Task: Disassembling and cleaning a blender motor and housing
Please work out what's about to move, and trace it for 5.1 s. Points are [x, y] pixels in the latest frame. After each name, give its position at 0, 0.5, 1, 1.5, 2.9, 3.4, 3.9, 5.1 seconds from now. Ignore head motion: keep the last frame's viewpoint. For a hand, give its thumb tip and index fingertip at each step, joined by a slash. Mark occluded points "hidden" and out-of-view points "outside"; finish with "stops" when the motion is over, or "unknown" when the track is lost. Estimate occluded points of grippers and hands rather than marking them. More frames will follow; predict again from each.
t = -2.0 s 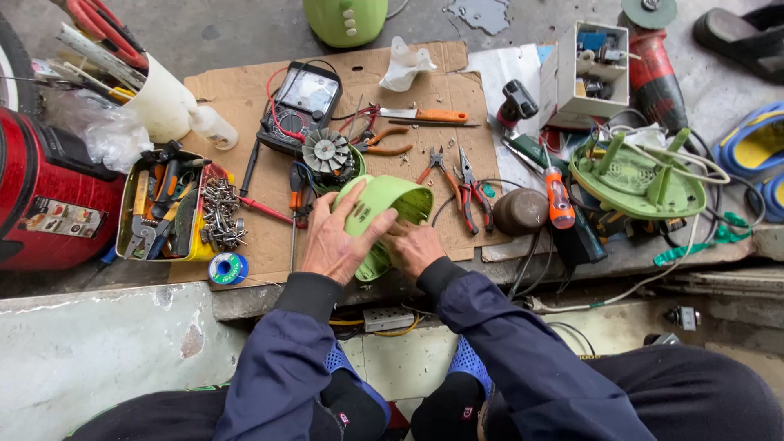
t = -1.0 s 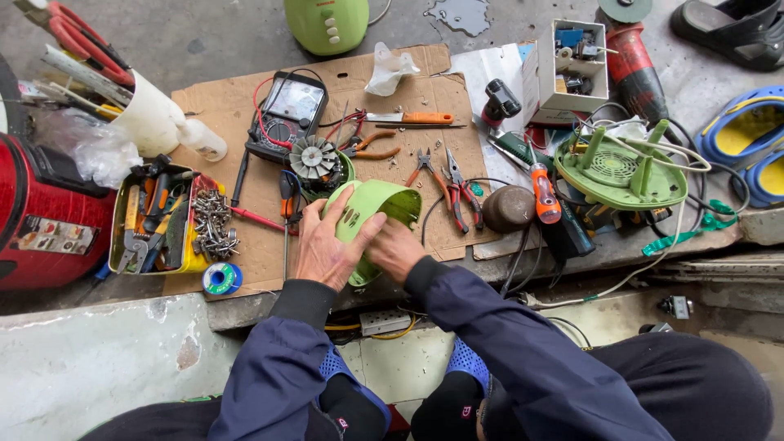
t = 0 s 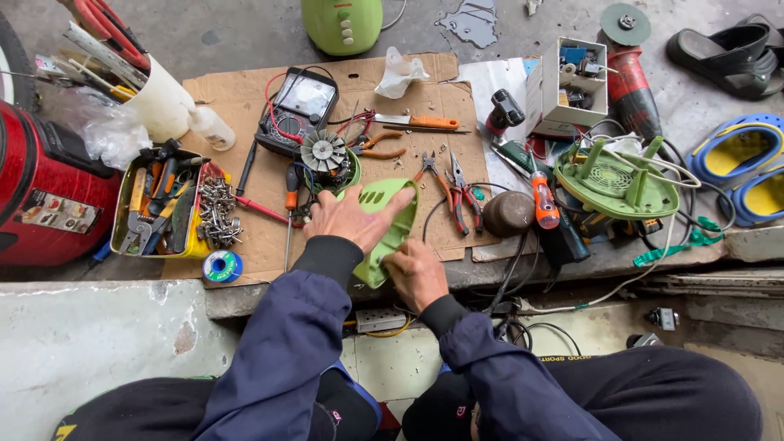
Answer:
small dirty wad of tissue: hidden [393, 255] hidden hidden hidden hidden [407, 238] hidden
left hand: [413, 181]/[357, 184] [415, 180]/[362, 183] [403, 202]/[361, 187] [408, 192]/[367, 186] [414, 192]/[371, 182] [414, 190]/[372, 182] [413, 172]/[370, 185] [385, 243]/[345, 201]
right hand: [391, 263]/[389, 263] [399, 261]/[398, 256] [380, 243]/[384, 247] [379, 235]/[385, 241] [394, 247]/[394, 242] [388, 240]/[387, 239] [411, 246]/[411, 243] [368, 260]/[375, 260]

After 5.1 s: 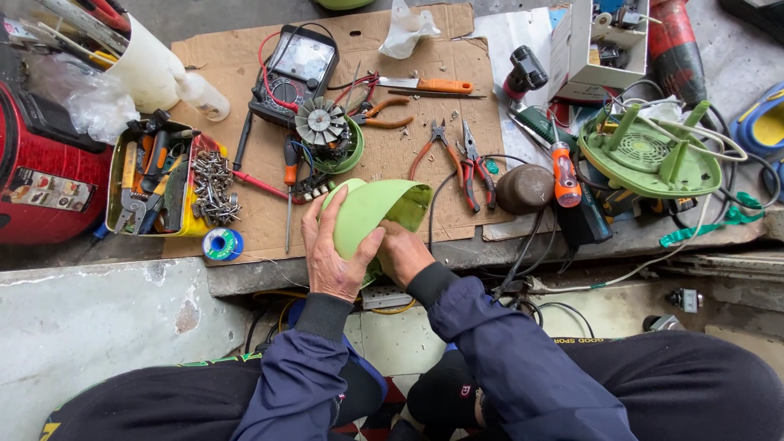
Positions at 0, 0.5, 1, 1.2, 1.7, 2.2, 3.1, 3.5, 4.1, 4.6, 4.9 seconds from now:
green plastic blender housing: [377, 220] [373, 221] [377, 215] [378, 213] [377, 221] [366, 227] [361, 221] [370, 225] [375, 227] [370, 244] [363, 252]
small dirty wad of tissue: hidden hidden hidden hidden hidden hidden hidden hidden hidden [405, 240] [399, 258]
left hand: [388, 232]/[345, 187] [393, 224]/[348, 181] [398, 213]/[357, 170] [396, 207]/[360, 168] [398, 199]/[356, 171] [388, 196]/[350, 173] [393, 192]/[351, 172] [398, 186]/[359, 174] [408, 196]/[367, 178] [386, 273]/[318, 212] [367, 248]/[313, 211]
right hand: [372, 246]/[379, 246] [407, 250]/[405, 250] [389, 229]/[391, 231] [376, 218]/[377, 222] [377, 263]/[379, 264] [369, 253]/[375, 257] [376, 224]/[378, 222] [403, 232]/[405, 232] [389, 231]/[390, 229] [409, 243]/[410, 240] [406, 260]/[404, 256]

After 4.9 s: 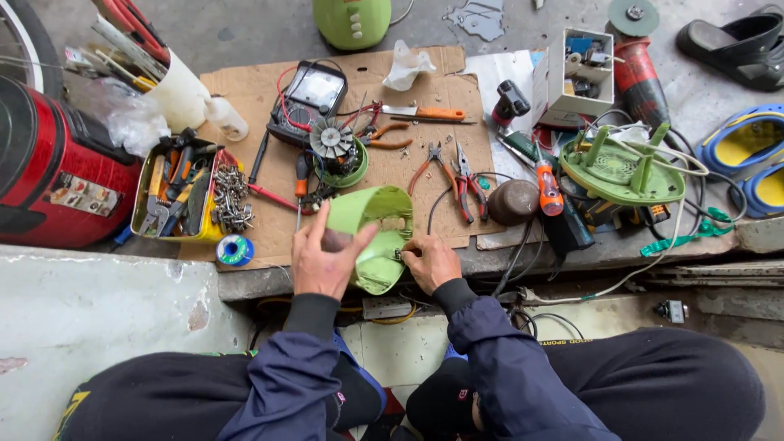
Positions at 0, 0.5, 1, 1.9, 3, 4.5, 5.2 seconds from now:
green plastic blender housing: [371, 235] [366, 225] [366, 223] [368, 222] [366, 221] [363, 219] [359, 218]
small dirty wad of tissue: [401, 255] [385, 225] [381, 235] [382, 233] [380, 229] [402, 236] [402, 217]
left hand: [376, 226]/[327, 202] [368, 188]/[329, 191] [369, 186]/[332, 186] [369, 186]/[333, 187] [370, 187]/[332, 188] [364, 184]/[327, 186] [363, 184]/[329, 187]
right hand: [407, 257]/[405, 253] [388, 220]/[391, 217] [390, 235]/[392, 233] [386, 248]/[388, 245] [384, 230]/[387, 227] [408, 236]/[408, 235] [408, 220]/[413, 215]

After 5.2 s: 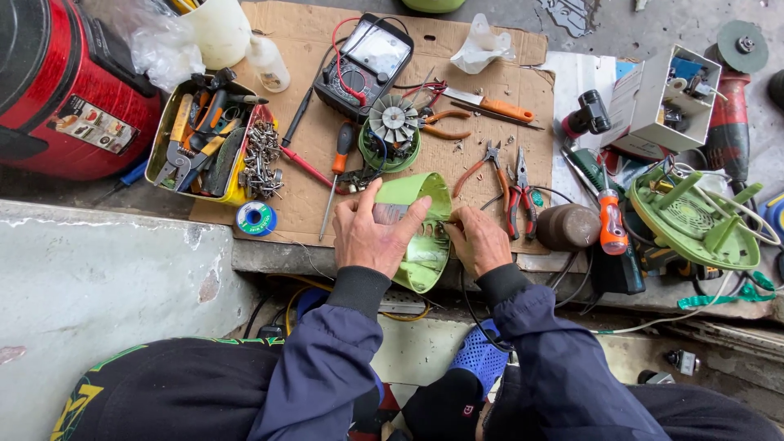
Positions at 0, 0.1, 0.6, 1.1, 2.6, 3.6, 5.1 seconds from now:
green plastic blender housing: [412, 229] [411, 231] [413, 231] [412, 230] [421, 226] [427, 254] hidden
small dirty wad of tissue: [442, 224] [441, 226] [453, 232] [438, 236] hidden [479, 243] hidden
left hand: [431, 197]/[379, 182] [432, 200]/[379, 183] [431, 199]/[377, 181] [430, 198]/[378, 181] [448, 184]/[391, 175] [439, 190]/[386, 205] unknown
right hand: [448, 229]/[454, 225] [446, 228]/[453, 223] [458, 231]/[462, 226] [447, 243]/[444, 237] [419, 230]/[424, 227] [482, 238]/[486, 238] outside

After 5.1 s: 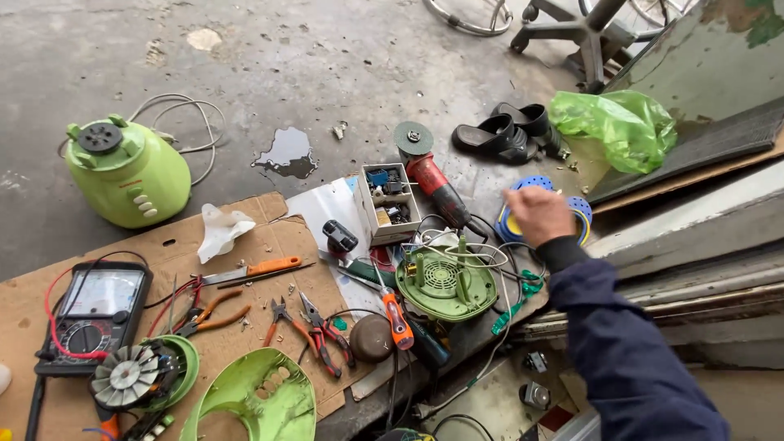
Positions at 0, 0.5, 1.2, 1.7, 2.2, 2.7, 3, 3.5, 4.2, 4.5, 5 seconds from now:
green plastic blender housing: hidden hidden [280, 375] outside outside outside outside outside [277, 430] [273, 424] [264, 423]
clean white tissue: [446, 241] [441, 236] [483, 191] [494, 321] outside outside outside outside [299, 414] [261, 396] [265, 384]
right hand: [512, 199]/[517, 201] [449, 234]/[458, 237] [515, 192]/[520, 190] [525, 295]/[531, 282] outside outside outside outside/[382, 432] [327, 415]/[310, 401] [288, 401]/[278, 381] [293, 390]/[285, 382]

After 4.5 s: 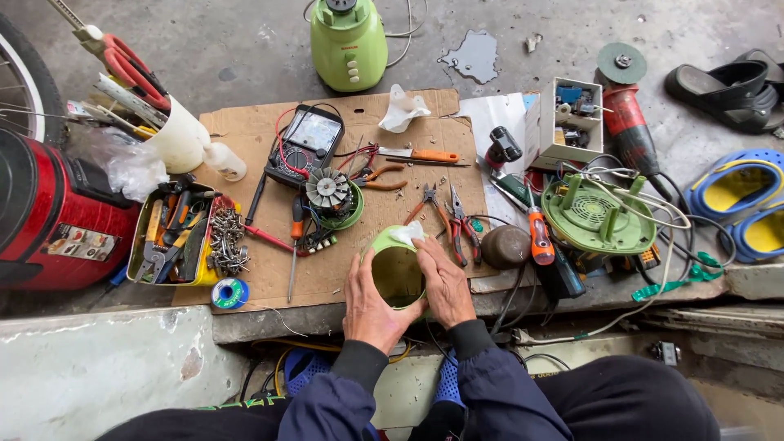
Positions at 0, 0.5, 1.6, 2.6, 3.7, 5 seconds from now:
clean white tissue: [408, 234] [410, 233] [439, 250] [420, 253] [420, 250] [408, 250]
left hand: [427, 301]/[371, 248] [411, 307]/[362, 244] [420, 304]/[363, 246] stops
right hand: [420, 251]/[412, 238] [422, 249]/[417, 241] [441, 264]/[441, 255] [422, 258]/[422, 250] [420, 254]/[420, 247] [399, 246]/[406, 243]

